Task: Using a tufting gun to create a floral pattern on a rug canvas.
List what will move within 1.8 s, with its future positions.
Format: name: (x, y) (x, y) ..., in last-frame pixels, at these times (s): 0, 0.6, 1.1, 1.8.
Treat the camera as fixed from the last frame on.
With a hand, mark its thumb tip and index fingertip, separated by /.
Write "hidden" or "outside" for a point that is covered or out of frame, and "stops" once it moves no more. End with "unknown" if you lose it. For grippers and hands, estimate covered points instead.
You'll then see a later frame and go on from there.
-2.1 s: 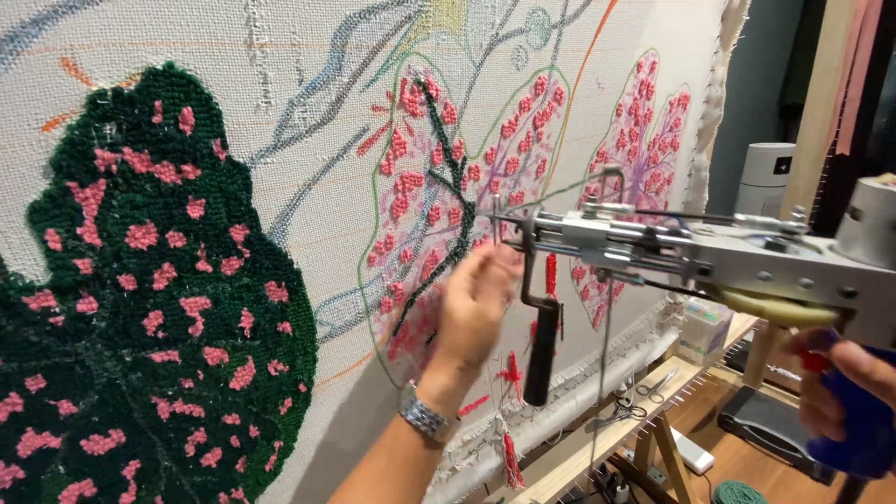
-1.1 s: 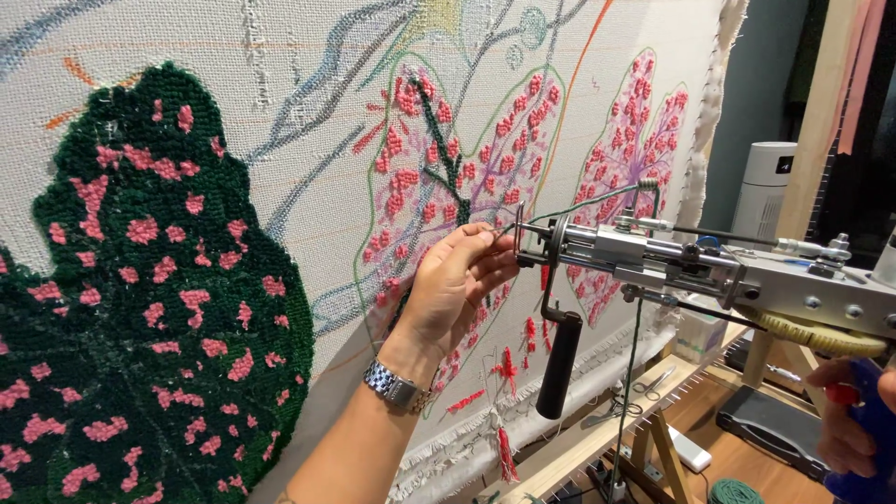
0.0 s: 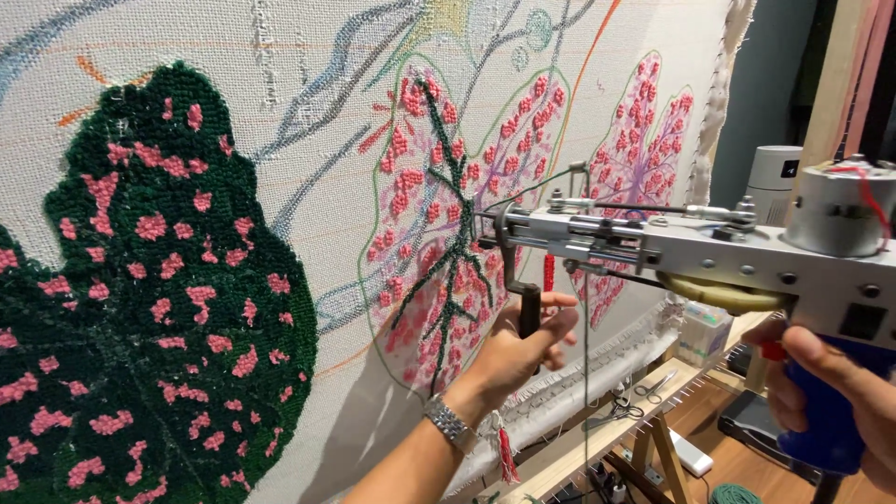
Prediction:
silver tufting gun with blue handle: (728, 263) (700, 248) (673, 240) (604, 258)
left hand: (566, 311)/(573, 307) (554, 296)/(558, 306) (532, 272)/(543, 297) (470, 247)/(510, 280)
right hand: (802, 335)/(758, 348) (754, 313)/(729, 337) (709, 309)/(706, 323) (626, 331)/(645, 284)

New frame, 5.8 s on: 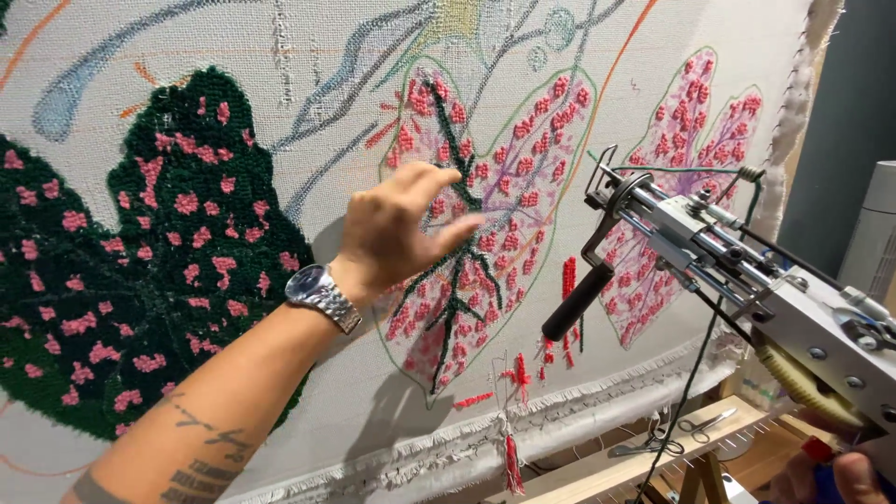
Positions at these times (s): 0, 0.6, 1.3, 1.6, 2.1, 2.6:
silver tufting gun with blue handle: (798, 322) (804, 310) (808, 314) (802, 313) (788, 312) (772, 319)
left hand: (470, 213)/(451, 177) (463, 182)/(451, 186) (474, 202)/(462, 196) (458, 200)/(445, 198) (481, 260)/(474, 224) (483, 364)/(470, 321)
right hand: outside/(881, 415) (856, 448)/(805, 409) (858, 439)/(808, 419) (852, 439)/(803, 419) (837, 437)/(791, 418) (816, 434)/(780, 419)

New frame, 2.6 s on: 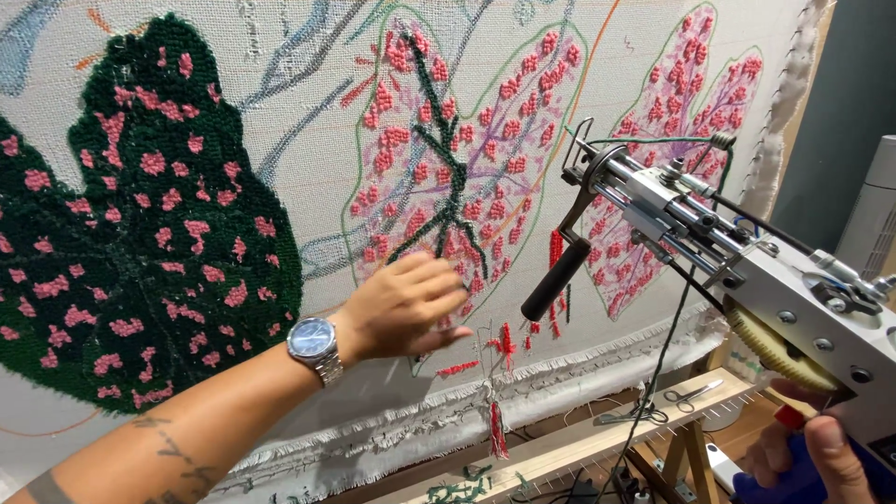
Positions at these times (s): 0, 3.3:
silver tufting gun with blue handle: (777, 294) (659, 293)
left hand: (468, 334)/(457, 290) (481, 334)/(483, 299)

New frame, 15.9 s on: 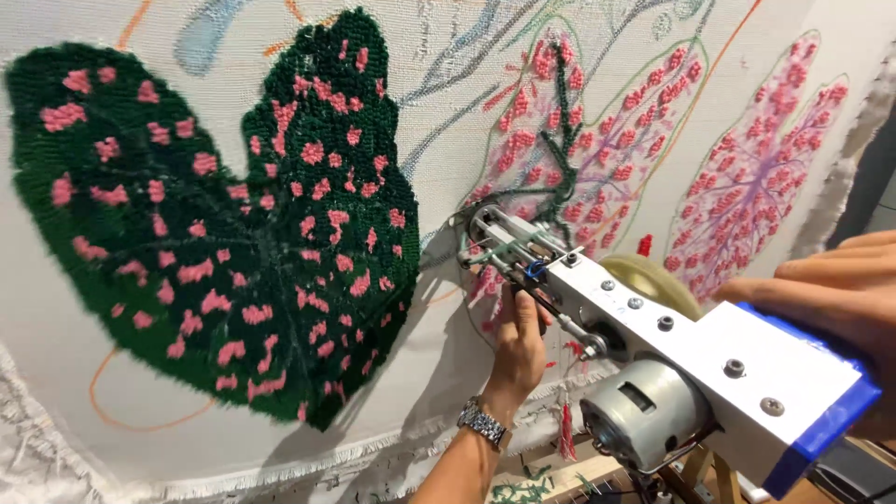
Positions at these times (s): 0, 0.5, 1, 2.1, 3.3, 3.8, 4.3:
silver tufting gun with blue handle: (644, 336) (830, 358) (818, 287) (806, 257) (797, 274) (801, 274) (812, 285)
left hand: (520, 295)/(540, 304) (613, 330)/(608, 321) (517, 217)/(495, 193) (544, 175)/(531, 160) (555, 169)/(542, 166) (579, 192)/(583, 179) (609, 213)/(591, 204)

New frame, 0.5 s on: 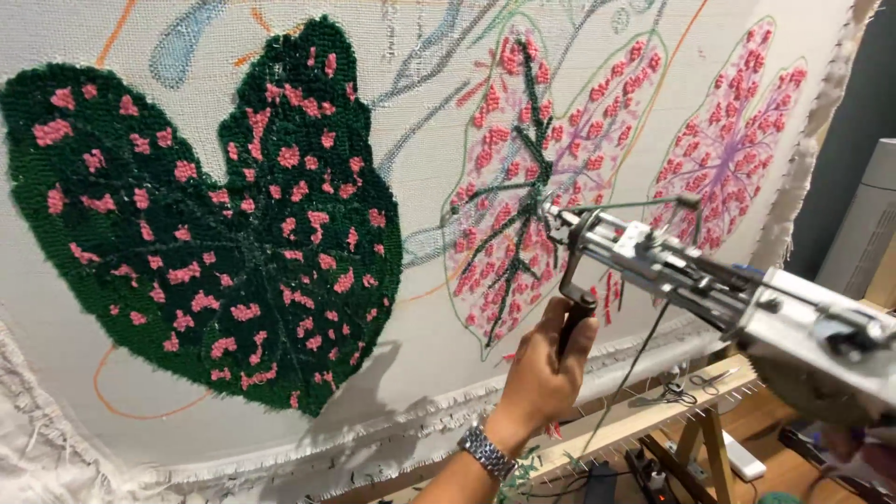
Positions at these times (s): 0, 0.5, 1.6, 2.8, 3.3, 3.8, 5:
silver tufting gun with blue handle: (798, 336) (809, 270) (795, 240) (785, 258) (789, 257) (799, 268) (706, 300)
left hand: (591, 317)/(589, 308) (495, 210)/(472, 188) (520, 169)/(507, 155) (532, 162)/(518, 160) (560, 184)/(563, 171) (585, 203)/(569, 195) (575, 314)/(563, 332)

